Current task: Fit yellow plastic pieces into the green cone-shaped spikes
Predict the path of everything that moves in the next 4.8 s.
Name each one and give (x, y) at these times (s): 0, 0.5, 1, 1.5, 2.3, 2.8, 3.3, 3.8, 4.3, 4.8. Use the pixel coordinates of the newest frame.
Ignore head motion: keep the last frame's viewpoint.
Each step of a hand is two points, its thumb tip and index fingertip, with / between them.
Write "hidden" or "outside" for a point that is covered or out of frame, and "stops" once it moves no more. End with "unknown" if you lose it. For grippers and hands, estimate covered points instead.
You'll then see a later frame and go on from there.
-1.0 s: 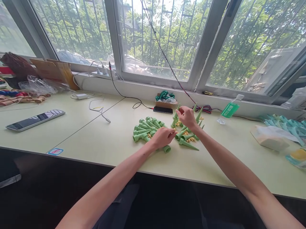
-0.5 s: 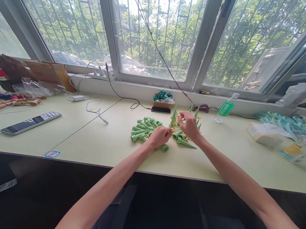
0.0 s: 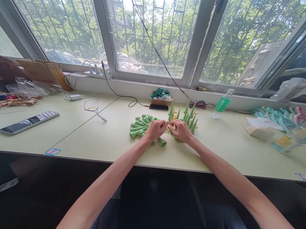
green cone spike: hidden hidden hidden hidden (157, 127) (158, 121) (156, 112) (153, 108) (153, 109) (156, 114)
green cone spike: (162, 142) (162, 142) (162, 142) (161, 139) (164, 138) (171, 132) (172, 131) hidden hidden hidden
left hand: (168, 122)/(161, 129) (168, 123)/(161, 130) (167, 119)/(161, 126) (158, 119)/(152, 123) (157, 129)/(155, 127) (158, 123)/(155, 122) (157, 115)/(154, 116) (156, 112)/(153, 113) (155, 113)/(153, 114) (157, 118)/(155, 117)
right hand: (169, 126)/(170, 127) (168, 129)/(168, 129) (167, 125)/(167, 130) (156, 140)/(160, 141) (161, 135)/(161, 138) (156, 146)/(154, 144) (153, 150)/(149, 149) (159, 119)/(161, 124) (162, 124)/(161, 127) (163, 128)/(162, 130)

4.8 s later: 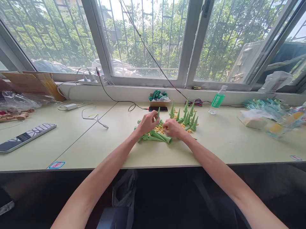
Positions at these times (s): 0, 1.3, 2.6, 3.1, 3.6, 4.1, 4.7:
green cone spike: (158, 115) (156, 115) (154, 113) (153, 114) (151, 115) stops
small yellow plastic piece: (164, 128) (161, 119) (161, 119) (160, 119) (159, 120) (156, 122) (158, 123)
left hand: (159, 119)/(157, 119) (158, 118)/(156, 117) (158, 117)/(158, 115) (160, 117)/(154, 119) (159, 117)/(151, 121) stops
right hand: (165, 129)/(164, 131) (162, 120)/(162, 122) (162, 119)/(161, 120) (162, 120)/(161, 121) (160, 123)/(160, 123) (157, 126)/(158, 125) (158, 125)/(158, 125)

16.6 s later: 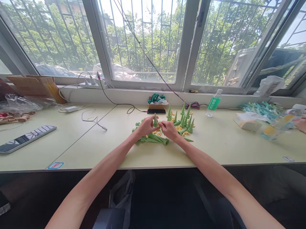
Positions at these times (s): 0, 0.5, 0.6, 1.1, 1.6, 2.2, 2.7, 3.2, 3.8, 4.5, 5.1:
left hand: (159, 128)/(159, 120) (160, 127)/(158, 121) (160, 127)/(158, 121) (159, 126)/(157, 123) (160, 125)/(157, 123) (160, 124)/(157, 124) (160, 122)/(158, 124) (159, 120)/(157, 123) (157, 118)/(156, 124) (158, 120)/(162, 119) (158, 116)/(157, 121)
right hand: (159, 123)/(162, 130) (159, 123)/(162, 130) (159, 122)/(162, 130) (159, 121)/(162, 129) (160, 119)/(161, 129) (162, 117)/(162, 130) (161, 118)/(162, 130) (160, 119)/(160, 129) (159, 120)/(161, 130) (162, 117)/(162, 127) (162, 117)/(161, 126)

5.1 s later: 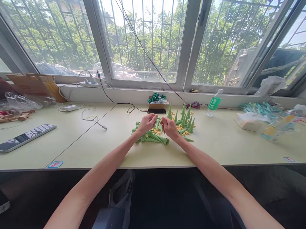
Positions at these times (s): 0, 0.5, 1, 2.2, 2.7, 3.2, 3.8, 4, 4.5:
left hand: (159, 115)/(157, 120) (159, 117)/(157, 121) (159, 119)/(159, 119) (160, 125)/(162, 118) stops
right hand: (162, 117)/(162, 125) (161, 118)/(162, 126) (162, 118)/(164, 129) (160, 119)/(162, 132) (160, 119)/(162, 126) (160, 119)/(162, 127) (159, 119)/(161, 126) (159, 119)/(161, 127) (159, 119)/(161, 122)

